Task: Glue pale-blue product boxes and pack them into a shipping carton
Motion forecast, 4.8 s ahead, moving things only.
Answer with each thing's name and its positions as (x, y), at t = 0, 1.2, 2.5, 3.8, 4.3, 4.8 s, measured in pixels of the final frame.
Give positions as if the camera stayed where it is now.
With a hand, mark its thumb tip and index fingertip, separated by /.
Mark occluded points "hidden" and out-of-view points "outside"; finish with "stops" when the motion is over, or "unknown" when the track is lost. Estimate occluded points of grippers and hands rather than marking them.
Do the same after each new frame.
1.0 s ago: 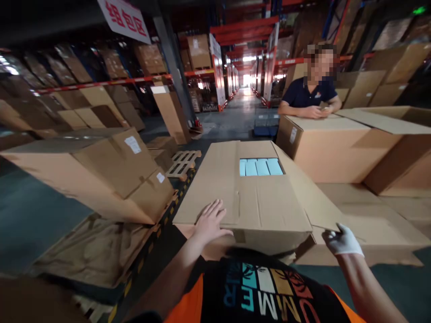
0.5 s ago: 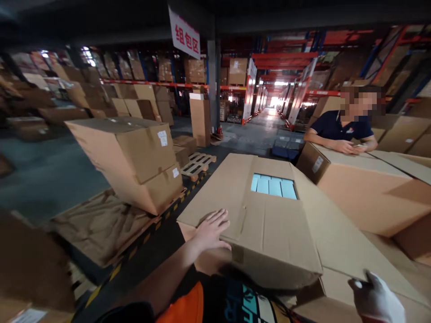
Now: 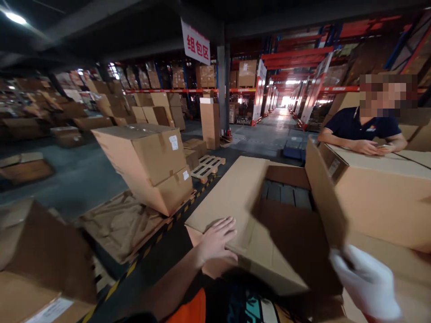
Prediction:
large cardboard shipping carton: (264, 220) (259, 212) (259, 204) (262, 211) (265, 206) (268, 206)
left hand: (236, 263)/(234, 232) (252, 282)/(268, 239) (240, 276)/(251, 238) (236, 270)/(258, 236) (247, 257)/(258, 232) (243, 255)/(254, 233)

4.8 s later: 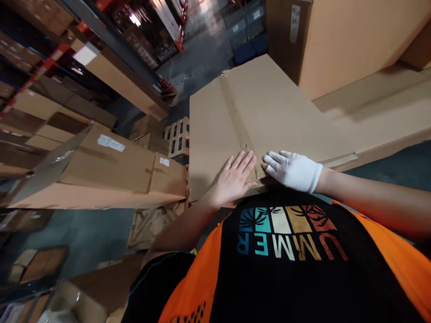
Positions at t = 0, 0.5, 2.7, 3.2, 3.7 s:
large cardboard shipping carton: (251, 126) (249, 125) (238, 151) (226, 145) (226, 145)
yellow and black tape dispenser: hidden hidden (329, 117) (293, 128) (271, 135)
left hand: (256, 181)/(255, 158) (256, 187)/(254, 163) (279, 171)/(287, 154) (274, 219)/(292, 210) (230, 125)/(238, 117)
right hand: (268, 171)/(265, 166) (266, 187)/(263, 170) (322, 152)/(330, 146) unknown

